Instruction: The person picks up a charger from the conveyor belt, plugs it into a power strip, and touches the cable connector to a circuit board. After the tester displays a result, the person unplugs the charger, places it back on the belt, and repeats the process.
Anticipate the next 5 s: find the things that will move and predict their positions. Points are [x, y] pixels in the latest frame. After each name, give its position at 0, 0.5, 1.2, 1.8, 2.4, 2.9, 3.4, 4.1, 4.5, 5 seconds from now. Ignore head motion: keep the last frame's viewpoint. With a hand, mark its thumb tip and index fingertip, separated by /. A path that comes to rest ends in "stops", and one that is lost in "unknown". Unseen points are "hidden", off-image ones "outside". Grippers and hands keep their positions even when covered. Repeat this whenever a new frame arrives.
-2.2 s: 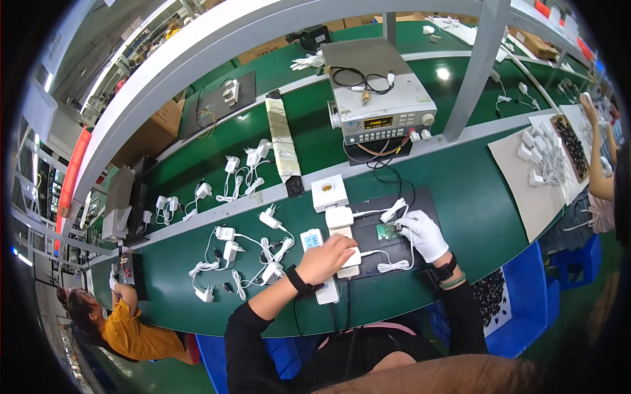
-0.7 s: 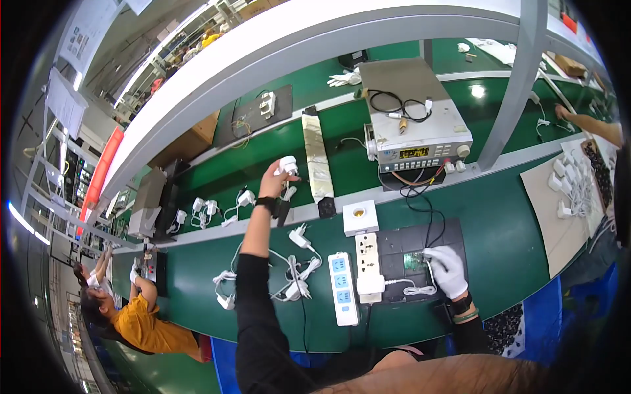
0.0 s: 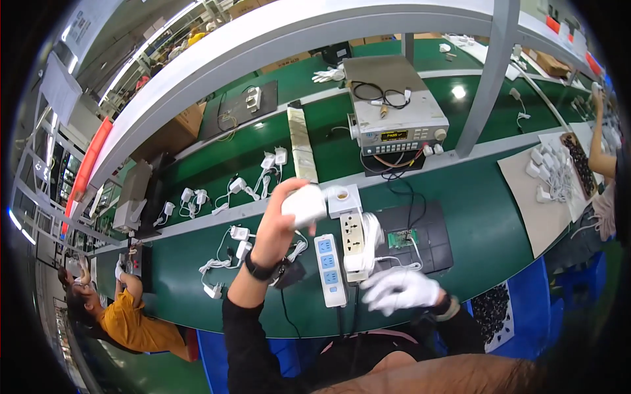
white charger with cable: [356, 263] [356, 263] [317, 195] [349, 135] hidden hidden hidden hidden hidden hidden
white charger with cable: [304, 205] [354, 225] [354, 222] [354, 222] [354, 222] [354, 222] [354, 222] [353, 224] [302, 138] [329, 148]
white charger with cable: [268, 161] [268, 161] [268, 161] [279, 169] [283, 172] [311, 258] [352, 253] [358, 262] stops
white charger with cable: [238, 185] [238, 185] [238, 185] [238, 185] [238, 185] [238, 185] [238, 185] [238, 185] [247, 181] [256, 177]
left hand: [295, 214]/[308, 193] [353, 225]/[355, 214] [317, 214]/[319, 180] [287, 147]/[288, 139] [277, 181]/[280, 165] [306, 262]/[312, 248] [351, 269]/[352, 255] [344, 238]/[343, 214] [297, 158]/[287, 137] [279, 171]/[279, 165]
right hand: [383, 307]/[367, 292] [445, 239]/[439, 230] [409, 238]/[407, 228] [404, 246]/[402, 234] [404, 243]/[404, 231] [366, 303]/[358, 262] [443, 326]/[441, 322] [412, 243]/[411, 234] [403, 241]/[400, 233] [406, 246]/[405, 231]

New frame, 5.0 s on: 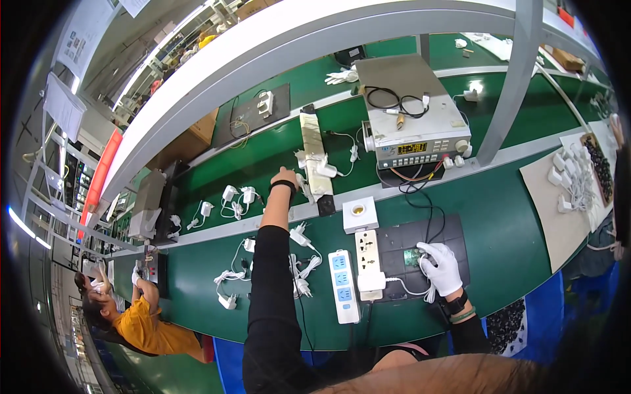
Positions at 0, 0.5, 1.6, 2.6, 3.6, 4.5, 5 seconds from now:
white charger with cable: [371, 282] [371, 282] [371, 282] [325, 239] [345, 170] stops
white charger with cable: [271, 195] [270, 195] [348, 224] [365, 242] stops
white charger with cable: [302, 160] [302, 160] [302, 160] [302, 160] [309, 165] [296, 235] [290, 244]
left hand: [294, 180]/[293, 173] [263, 205]/[267, 183] [347, 219]/[352, 214] [322, 253]/[329, 218] [313, 165]/[306, 158] [304, 242]/[297, 221] [300, 251]/[287, 243]
right hand: [421, 262]/[421, 246] [431, 266]/[439, 237] [448, 289]/[436, 267] [424, 254]/[423, 247] [421, 256]/[420, 244] [416, 247]/[417, 232] [413, 252]/[414, 238]

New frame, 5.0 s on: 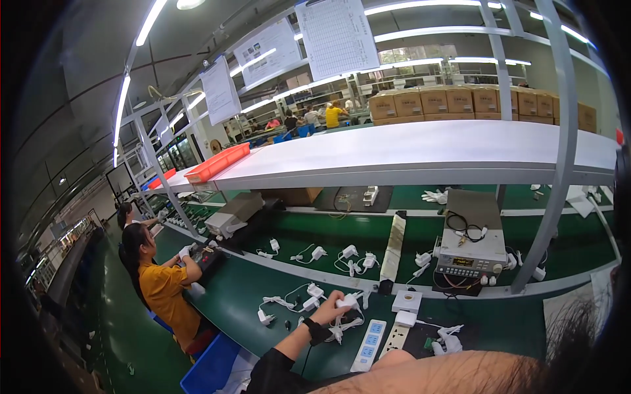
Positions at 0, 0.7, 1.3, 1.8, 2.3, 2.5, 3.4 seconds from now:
white charger with cable: [405, 319] [405, 319] [405, 319] [405, 319] [405, 319] [405, 319] [400, 235]
white charger with cable: [346, 302] [373, 332] [368, 333] [373, 335] [395, 349] stops
left hand: [351, 310]/[343, 301] [369, 344]/[384, 318] [368, 334]/[381, 328] [379, 323]/[385, 333] [401, 340]/[401, 343] [401, 342]/[404, 342] [400, 243]/[397, 229]
right hand: [433, 347]/[439, 335] [387, 358]/[394, 328] [427, 372]/[428, 367] [460, 358]/[465, 348] [449, 369]/[454, 360] [445, 354]/[449, 345] [438, 346]/[441, 336]

